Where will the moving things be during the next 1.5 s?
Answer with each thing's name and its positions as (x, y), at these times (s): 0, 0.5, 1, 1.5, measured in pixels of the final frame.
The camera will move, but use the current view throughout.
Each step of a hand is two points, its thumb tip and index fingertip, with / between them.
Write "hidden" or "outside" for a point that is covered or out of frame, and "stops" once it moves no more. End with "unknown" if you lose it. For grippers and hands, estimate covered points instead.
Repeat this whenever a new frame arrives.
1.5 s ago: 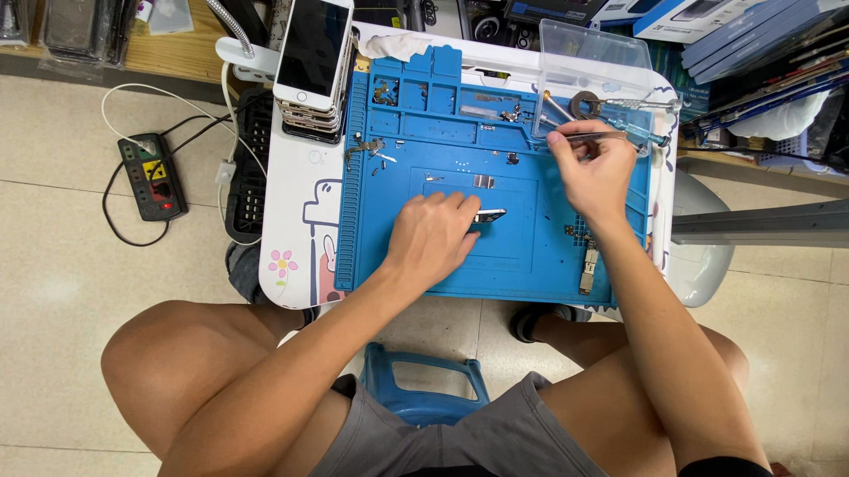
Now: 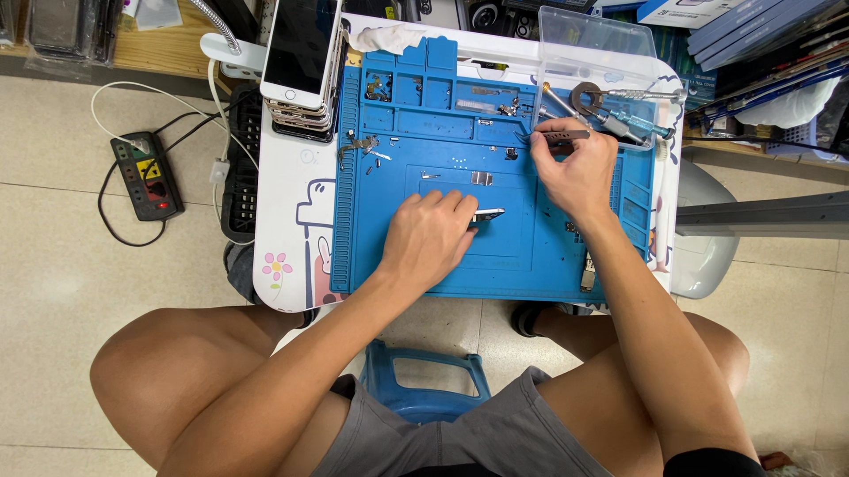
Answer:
metal curved tweezers: (560, 135) (562, 135) (565, 184) (555, 202)
left hand: (468, 229)/(465, 217) (473, 230)/(467, 214) (475, 195)/(473, 195) (471, 198)/(476, 199)
right hand: (537, 134)/(536, 132) (537, 133)/(536, 130) (529, 187)/(529, 182) (519, 204)/(517, 201)

